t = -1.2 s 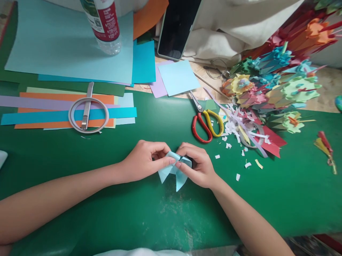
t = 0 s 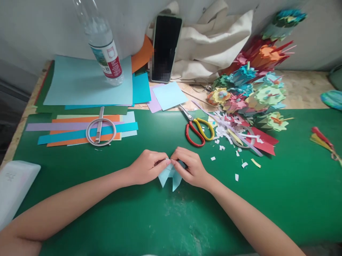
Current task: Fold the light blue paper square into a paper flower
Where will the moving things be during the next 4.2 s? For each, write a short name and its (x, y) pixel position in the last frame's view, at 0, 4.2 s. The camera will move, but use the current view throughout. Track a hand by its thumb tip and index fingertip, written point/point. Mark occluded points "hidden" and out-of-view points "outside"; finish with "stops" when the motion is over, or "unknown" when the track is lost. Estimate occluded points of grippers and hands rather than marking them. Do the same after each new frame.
light blue folded origami paper: (171, 175) (155, 177)
left hand: (169, 160)/(162, 168) (155, 167)/(151, 169)
right hand: (172, 159)/(173, 166) (173, 152)/(166, 142)

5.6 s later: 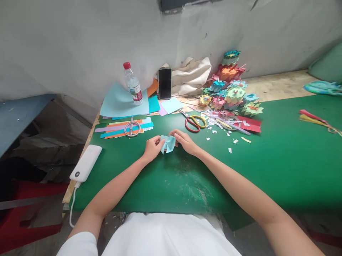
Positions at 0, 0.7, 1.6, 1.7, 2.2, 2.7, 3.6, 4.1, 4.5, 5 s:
left hand: (166, 139)/(165, 143) (167, 140)/(166, 137) stops
right hand: (173, 134)/(170, 137) (171, 137)/(171, 136) (166, 143)/(166, 142) (167, 142)/(167, 143) (167, 138)/(167, 141) (166, 140)/(167, 144) (164, 140)/(165, 141) (166, 139)/(166, 137) (166, 139)/(168, 142) (169, 139)/(171, 143)

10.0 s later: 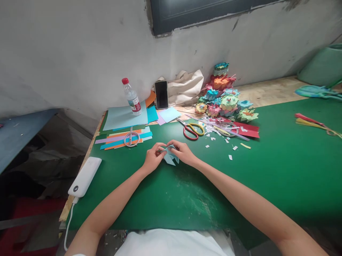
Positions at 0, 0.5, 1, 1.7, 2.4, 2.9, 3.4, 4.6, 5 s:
light blue folded origami paper: (170, 155) (169, 155) (166, 151) (166, 156) (166, 154) (169, 154) (169, 154) (165, 147) (165, 150)
left hand: (166, 151)/(167, 147) (165, 151)/(168, 148) (163, 148)/(161, 144) (165, 148)/(165, 148) (162, 145)/(162, 143) (163, 145)/(164, 145) unknown
right hand: (169, 148)/(167, 148) (168, 148)/(169, 145) (167, 152)/(167, 152) (168, 156)/(167, 155) (168, 150)/(167, 152) (170, 148)/(169, 148) (170, 148)/(169, 147) (167, 148)/(168, 140) (167, 150)/(167, 144)

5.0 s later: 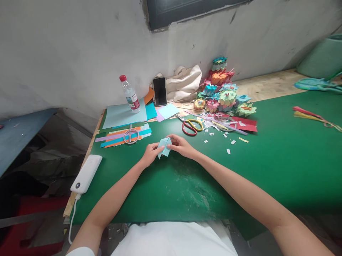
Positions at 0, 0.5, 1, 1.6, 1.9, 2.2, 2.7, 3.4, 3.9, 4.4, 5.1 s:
light blue folded origami paper: (165, 146) (166, 148) (166, 151) (163, 150) (160, 149) (161, 150) (163, 150) (165, 154) (165, 155) stops
left hand: (165, 146)/(166, 144) (166, 146)/(165, 144) (165, 145)/(163, 143) (160, 142)/(160, 141) (159, 141)/(156, 138) (159, 142)/(157, 143) (160, 142)/(161, 144) (162, 147)/(165, 146) (161, 147)/(166, 146) (163, 149)/(167, 148) (166, 147)/(166, 148)
right hand: (166, 146)/(166, 140) (167, 140)/(169, 141) (167, 142)/(168, 144) (166, 143)/(167, 148) (165, 144)/(167, 150) (164, 147)/(168, 153) (165, 146)/(171, 151) (165, 150)/(171, 154) (166, 146)/(172, 152) stops

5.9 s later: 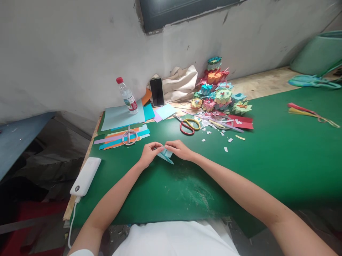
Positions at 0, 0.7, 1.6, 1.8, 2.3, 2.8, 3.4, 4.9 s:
right hand: (163, 146)/(167, 152) (164, 145)/(168, 151) (164, 145)/(169, 150) (165, 142)/(169, 147) (166, 142)/(166, 141) (164, 145)/(168, 147) (164, 146)/(165, 150) (169, 143)/(165, 143)

